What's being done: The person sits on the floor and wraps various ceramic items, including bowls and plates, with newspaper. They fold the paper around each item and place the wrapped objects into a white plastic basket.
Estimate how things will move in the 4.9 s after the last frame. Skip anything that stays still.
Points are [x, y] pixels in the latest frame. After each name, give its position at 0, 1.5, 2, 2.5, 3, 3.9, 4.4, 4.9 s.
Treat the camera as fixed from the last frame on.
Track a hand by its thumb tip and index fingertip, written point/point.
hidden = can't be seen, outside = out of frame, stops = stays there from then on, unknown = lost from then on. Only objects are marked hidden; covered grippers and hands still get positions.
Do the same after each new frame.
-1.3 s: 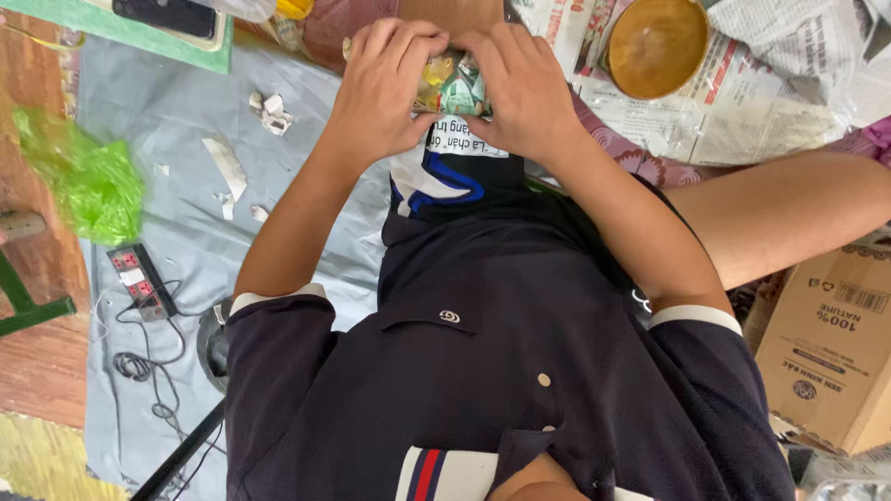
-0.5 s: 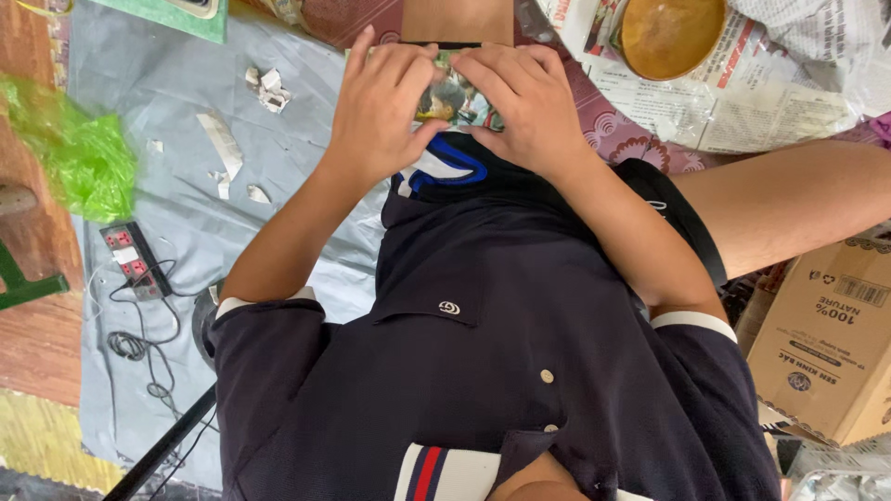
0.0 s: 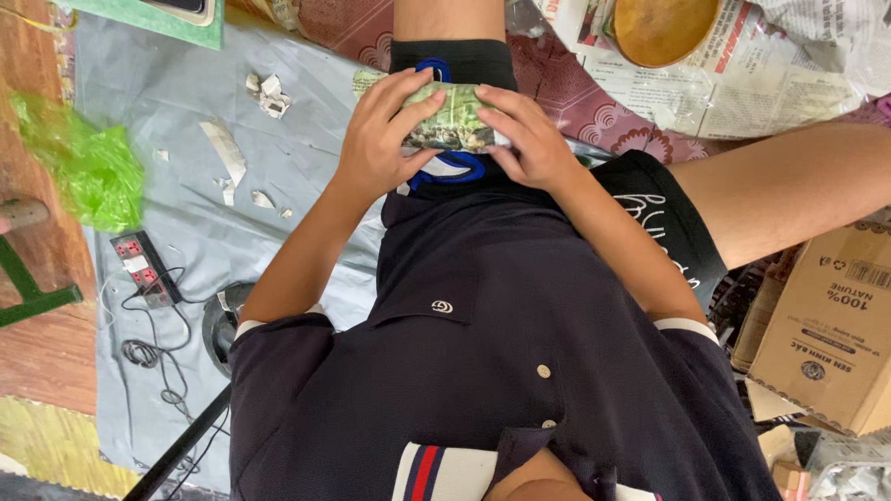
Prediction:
green newspaper-wrapped cup bundle: [448, 117] [424, 114] [423, 116] [423, 124] [486, 133] [719, 104] [768, 108] outside
left hand: [441, 149]/[442, 95] [447, 144]/[434, 94] [446, 145]/[436, 96] [439, 144]/[434, 100] [512, 170]/[487, 118] [774, 161]/[787, 29] [807, 159]/[846, 40] outside
right hand: [484, 145]/[476, 110] [462, 178]/[455, 131] [454, 179]/[458, 134] [423, 151]/[436, 74] [520, 139]/[530, 100] [802, 135]/[796, 101] [857, 136]/[851, 113] [848, 118]/[881, 96]

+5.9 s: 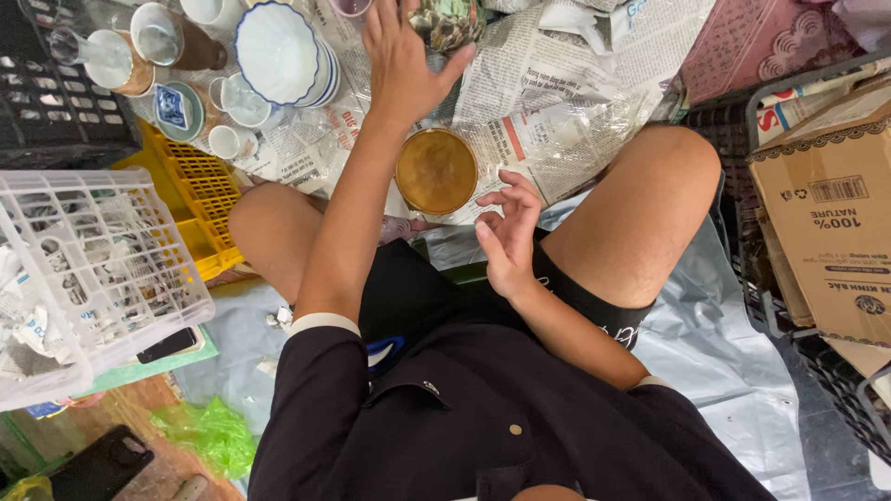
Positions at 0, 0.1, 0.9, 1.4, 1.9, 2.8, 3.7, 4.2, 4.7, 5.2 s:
green newspaper-wrapped cup bundle: [448, 19] [439, 1] stops
newspaper sheet with blue headline: hidden hidden hidden hidden hidden outside [452, 251] [447, 224] [460, 218] [470, 223]
left hand: [471, 49]/outside [470, 58]/outside [364, 276]/[366, 265] [190, 373]/[175, 365] outside outside [421, 267]/[411, 248] [424, 234]/[428, 218] [438, 225]/[438, 219] [396, 204]/[398, 197]
right hand: [479, 226]/[506, 190] [477, 226]/[502, 189] [416, 258]/[429, 224] [279, 360]/[246, 334] [189, 447]/[115, 444] [222, 401]/[169, 388] [497, 253]/[491, 227] [482, 244]/[484, 231] [489, 227]/[495, 230] [549, 230]/[540, 216]

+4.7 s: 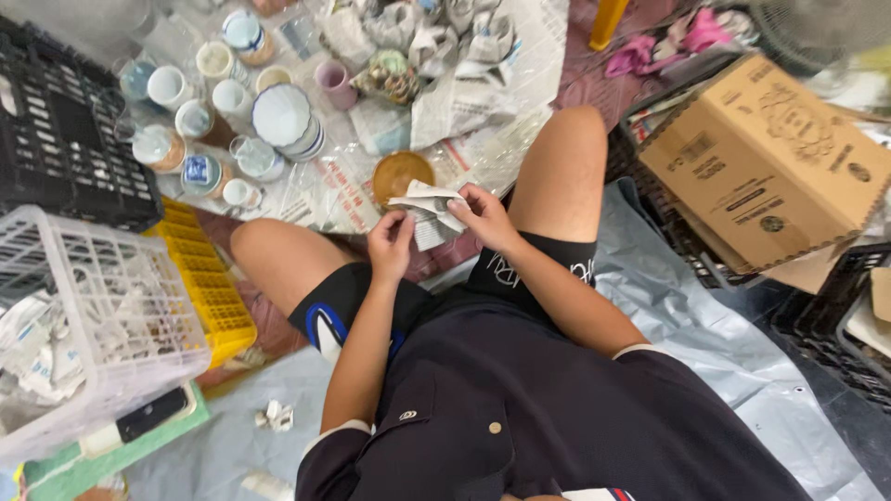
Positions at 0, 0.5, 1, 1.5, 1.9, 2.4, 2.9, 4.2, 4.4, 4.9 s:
newspaper sheet with blue headline: [429, 209] [437, 209] [407, 209] [347, 183] [351, 176] [365, 224] [319, 262] [298, 263] [307, 261] [352, 264]
left hand: [413, 220]/[413, 218] [378, 212]/[379, 209] [374, 224]/[369, 210] [382, 237]/[367, 212] [379, 232]/[354, 208] [325, 230]/[342, 211] [311, 267]/[317, 272] [270, 294]/[268, 295] [334, 267]/[323, 265] [312, 271]/[320, 270]
right hand: [452, 207]/[457, 211] [494, 191]/[486, 184] [436, 229]/[444, 196] [393, 240]/[371, 221] [375, 209]/[352, 192] [387, 218]/[367, 207] [366, 269]/[349, 269] [354, 229]/[358, 213] [355, 310]/[330, 249] [386, 233]/[379, 231]

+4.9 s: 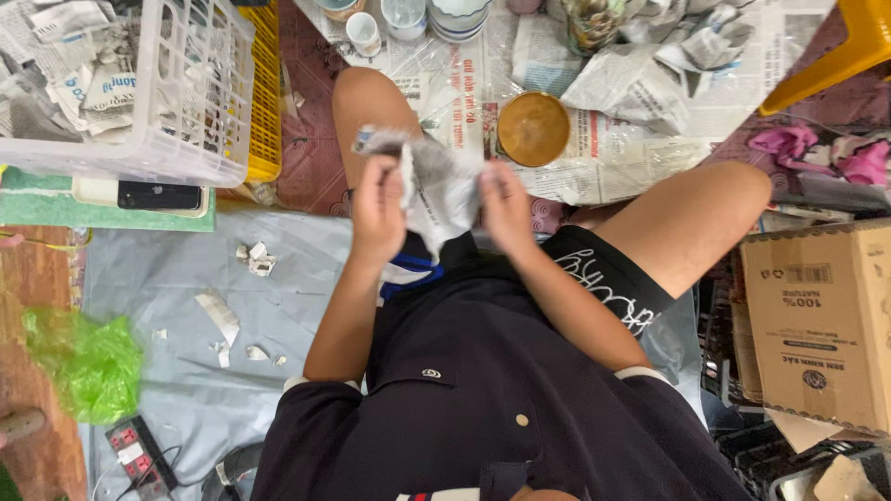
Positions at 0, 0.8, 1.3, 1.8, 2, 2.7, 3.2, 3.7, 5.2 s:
newspaper sheet with blue headline: [434, 188] [375, 155] [375, 152] [377, 155] [375, 160] [331, 172] [335, 187] [362, 111] [352, 190]
white scalloped bowl with blue rim: [459, 6] [459, 6] [459, 6] outside [437, 15] [364, 167] [374, 168] [358, 167] hidden
left hand: [397, 174]/[404, 177] [435, 184]/[412, 128] [436, 177]/[424, 135] [439, 182]/[424, 140] [430, 198]/[417, 152] [407, 242]/[415, 223] [309, 182]/[303, 174] [359, 208]/[351, 181] [343, 145]/[327, 94]
right hand: [483, 175]/[476, 167] [470, 171]/[491, 133] outside outside [453, 63]/[460, 62] [397, 164]/[384, 153] [406, 162]/[404, 160] [398, 159]/[385, 128] [373, 185]/[370, 176]

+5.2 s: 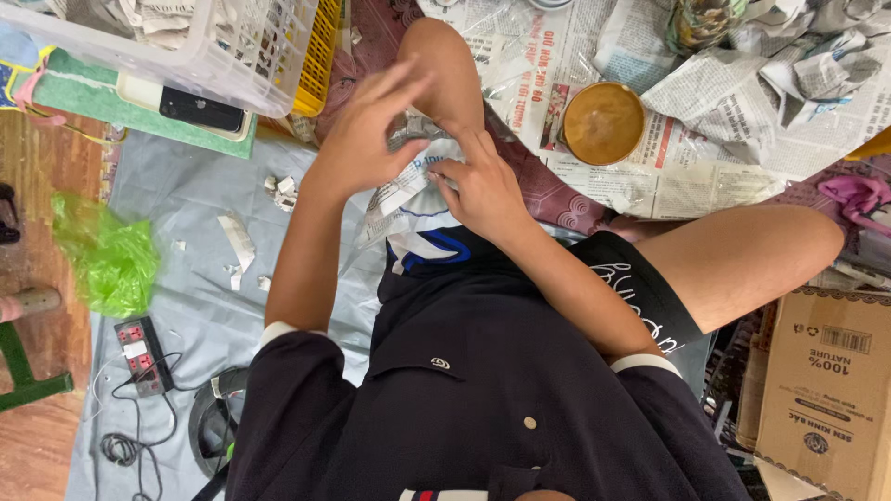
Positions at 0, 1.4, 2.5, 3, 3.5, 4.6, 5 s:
newspaper sheet with blue headline: [415, 184] [443, 188] [435, 183] [430, 177] [422, 180] [433, 174] [434, 173]
left hand: [420, 138]/[420, 83] [456, 145]/[463, 131] [445, 150]/[432, 137] [420, 180]/[417, 140] [419, 229]/[423, 245] [436, 234]/[439, 213] [445, 230]/[439, 213]
right hand: [434, 182]/[434, 172] [467, 237]/[461, 193] [466, 229]/[436, 172] [454, 216]/[427, 162] [462, 195]/[420, 166] [463, 206]/[444, 190] [443, 230]/[433, 184]

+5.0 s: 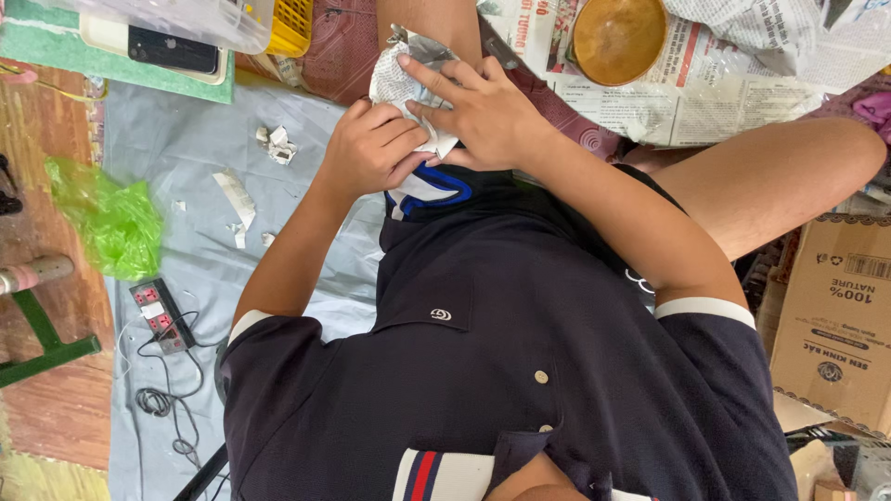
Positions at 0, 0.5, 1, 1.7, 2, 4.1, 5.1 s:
left hand: [432, 158]/[422, 139] [433, 157]/[421, 138] [435, 156]/[424, 138] [406, 62]/[386, 3] [413, 75]/[421, 38] outside [361, 144]/[368, 132]
right hand: [430, 159]/[414, 105] [431, 159]/[404, 103] [454, 130]/[432, 122] [452, 153]/[436, 141] [448, 158]/[438, 141] [888, 24]/outside [476, 132]/outside

